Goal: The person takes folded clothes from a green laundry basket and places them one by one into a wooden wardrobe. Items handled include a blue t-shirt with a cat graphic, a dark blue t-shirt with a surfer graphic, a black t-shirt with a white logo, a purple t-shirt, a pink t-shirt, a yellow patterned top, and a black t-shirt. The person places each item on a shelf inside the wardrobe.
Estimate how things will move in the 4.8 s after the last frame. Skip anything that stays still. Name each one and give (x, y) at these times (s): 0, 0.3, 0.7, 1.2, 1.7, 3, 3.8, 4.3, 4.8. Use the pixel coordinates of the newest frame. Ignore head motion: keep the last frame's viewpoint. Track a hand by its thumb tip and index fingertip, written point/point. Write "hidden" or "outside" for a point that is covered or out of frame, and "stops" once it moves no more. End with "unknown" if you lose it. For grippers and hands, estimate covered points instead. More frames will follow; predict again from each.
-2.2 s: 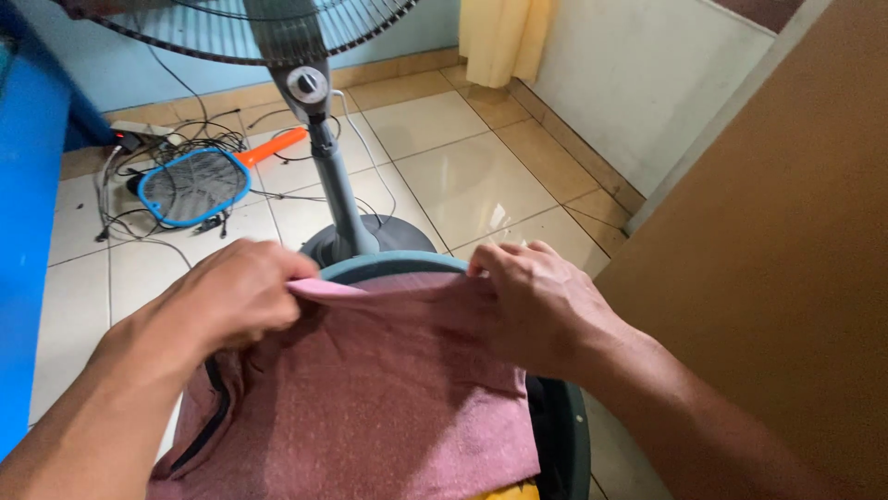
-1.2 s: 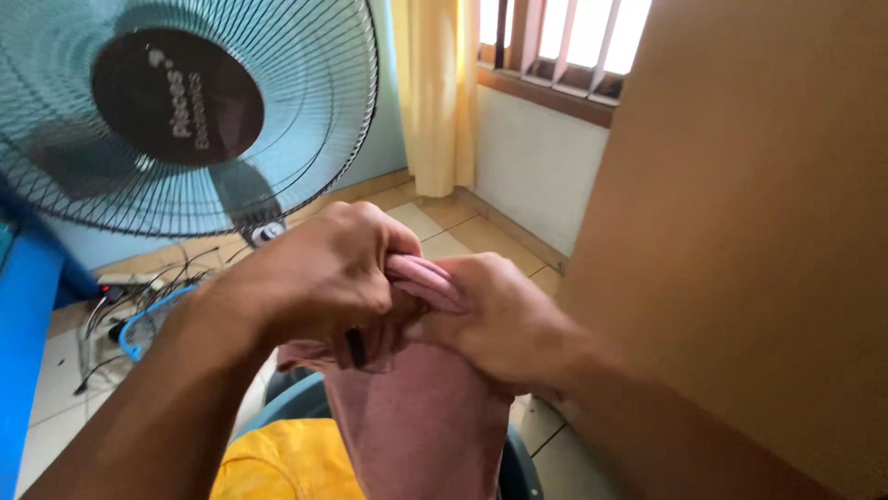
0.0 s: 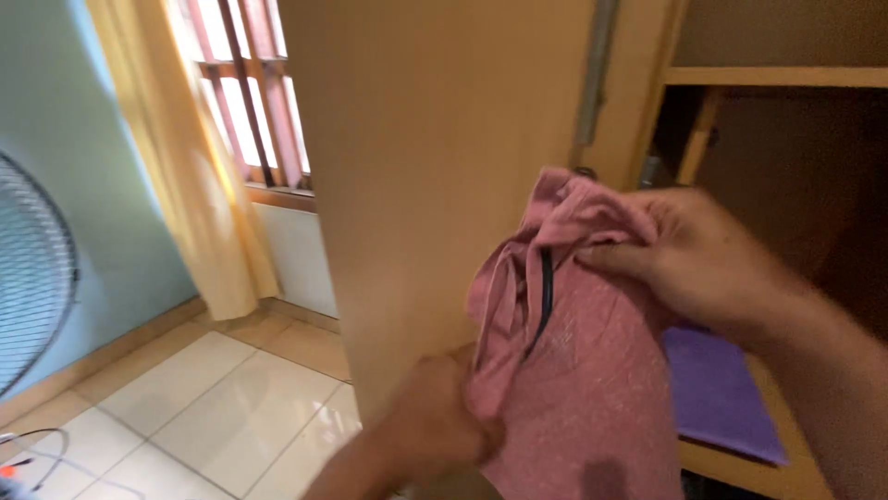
pink t-shirt: (583, 361) (737, 325) (880, 319) outside outside outside (811, 337) (746, 373) (739, 341)
left hand: (490, 430)/(505, 393) (509, 329)/(542, 301) (648, 173)/(679, 236) (733, 225)/(713, 267) (799, 301)/(788, 303) (724, 263)/(720, 266) (679, 281)/(682, 266) (657, 278)/(637, 272) (675, 272)/(667, 266)
right hand: (575, 259)/(547, 240) (777, 219)/(760, 198) outside/(871, 214) outside outside outside (882, 289)/(869, 288) (790, 299)/(801, 304) (750, 323)/(755, 311)

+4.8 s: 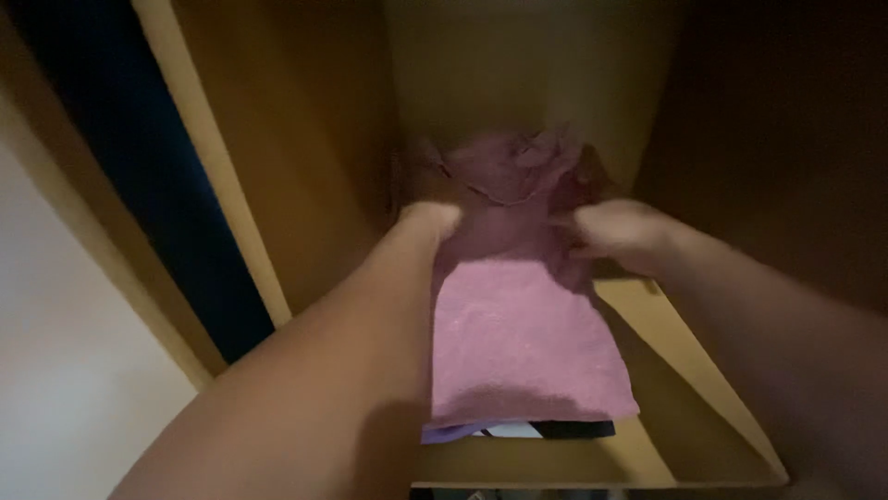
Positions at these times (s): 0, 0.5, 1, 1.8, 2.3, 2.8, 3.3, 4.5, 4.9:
pink t-shirt: (516, 292) (508, 297) (500, 303) (467, 292) (480, 319) stops
left hand: (453, 197)/(451, 189) (469, 243)/(449, 258) (448, 264)/(430, 261) (495, 411)/(497, 332) (493, 455)/(492, 353) (481, 383)/(462, 289) outside unknown
right hand: (539, 251)/(551, 229) (537, 263)/(551, 243) (563, 291)/(569, 310) (515, 337)/(549, 291) (576, 351)/(600, 320) (545, 340)/(543, 273) (549, 387)/(549, 300) unknown

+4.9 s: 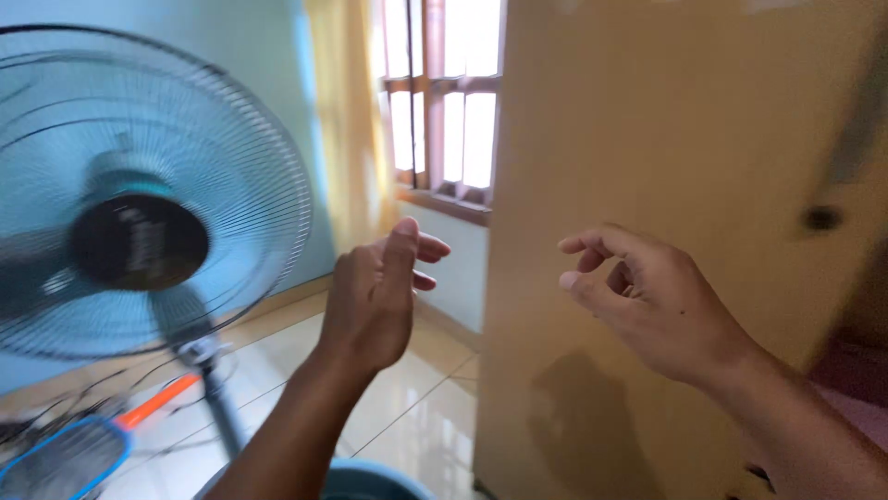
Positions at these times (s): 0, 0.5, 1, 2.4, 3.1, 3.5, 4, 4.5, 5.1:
left hand: (405, 221)/(450, 259) (183, 253)/(261, 285) (147, 294)/(231, 318) outside outside outside/(265, 481) outside outside (255, 464)/(259, 450)
right hand: (572, 278)/(560, 256) (385, 298)/(378, 279) (343, 319)/(340, 302) outside outside outside (303, 499)/(299, 497) (329, 491)/(329, 487) (257, 488)/(279, 462)

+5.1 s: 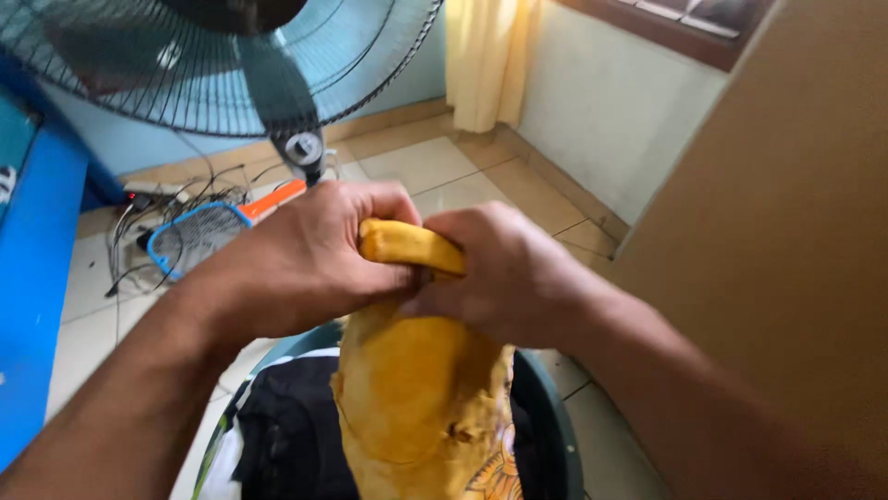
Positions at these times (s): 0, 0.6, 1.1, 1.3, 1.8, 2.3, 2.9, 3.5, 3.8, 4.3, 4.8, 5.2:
yellow patterned top: (420, 382) outside hidden hidden hidden hidden hidden outside outside outside outside outside
left hand: (408, 283)/(414, 267) (853, 329)/(827, 312) unknown
right hand: (405, 313)/(432, 288) outside unknown

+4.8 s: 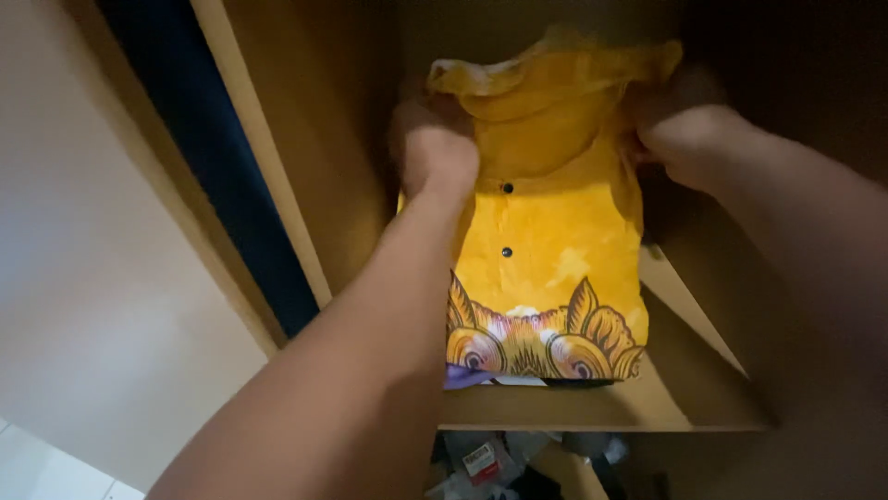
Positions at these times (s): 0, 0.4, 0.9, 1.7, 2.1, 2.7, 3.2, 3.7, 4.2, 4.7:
yellow patterned top: (544, 229) (533, 246) (523, 251) stops
left hand: (439, 123)/(446, 110) (457, 186)/(455, 191) (468, 192)/(459, 199) (492, 171)/(493, 192) (488, 262)/(482, 191) unknown
right hand: (612, 103)/(616, 101) (559, 180)/(567, 141) (552, 194)/(569, 214) (520, 180)/(539, 162) (553, 201)/(565, 160) (134, 268)/(136, 154) unknown

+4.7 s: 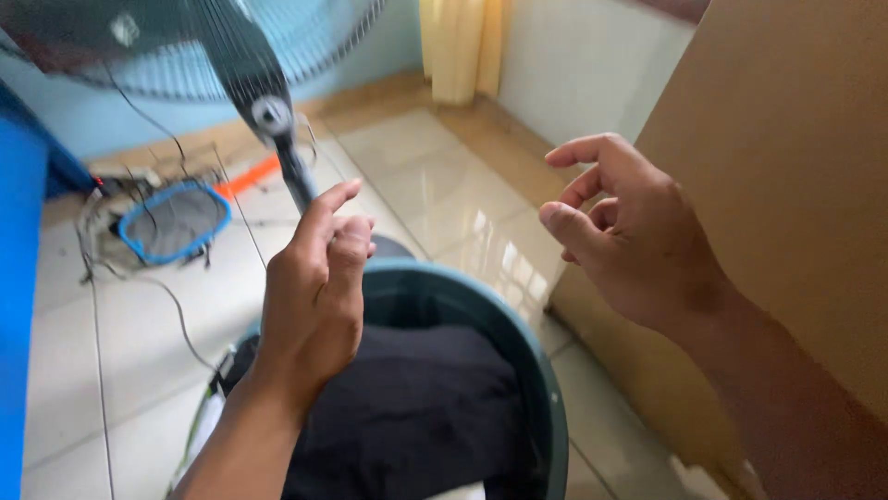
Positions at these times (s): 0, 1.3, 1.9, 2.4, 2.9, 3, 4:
black t-shirt: (402, 410) (381, 416) (408, 396) (442, 347) (754, 144) (841, 104) hidden
left hand: (357, 222)/(362, 183) (316, 366)/(295, 343) (401, 347)/(341, 272) (468, 287)/(471, 261) (459, 259)/(461, 262) (469, 218)/(481, 208) unknown
right hand: (554, 211)/(552, 176) (467, 358)/(479, 362) (444, 334)/(417, 306) (488, 242)/(493, 243) outside outside outside

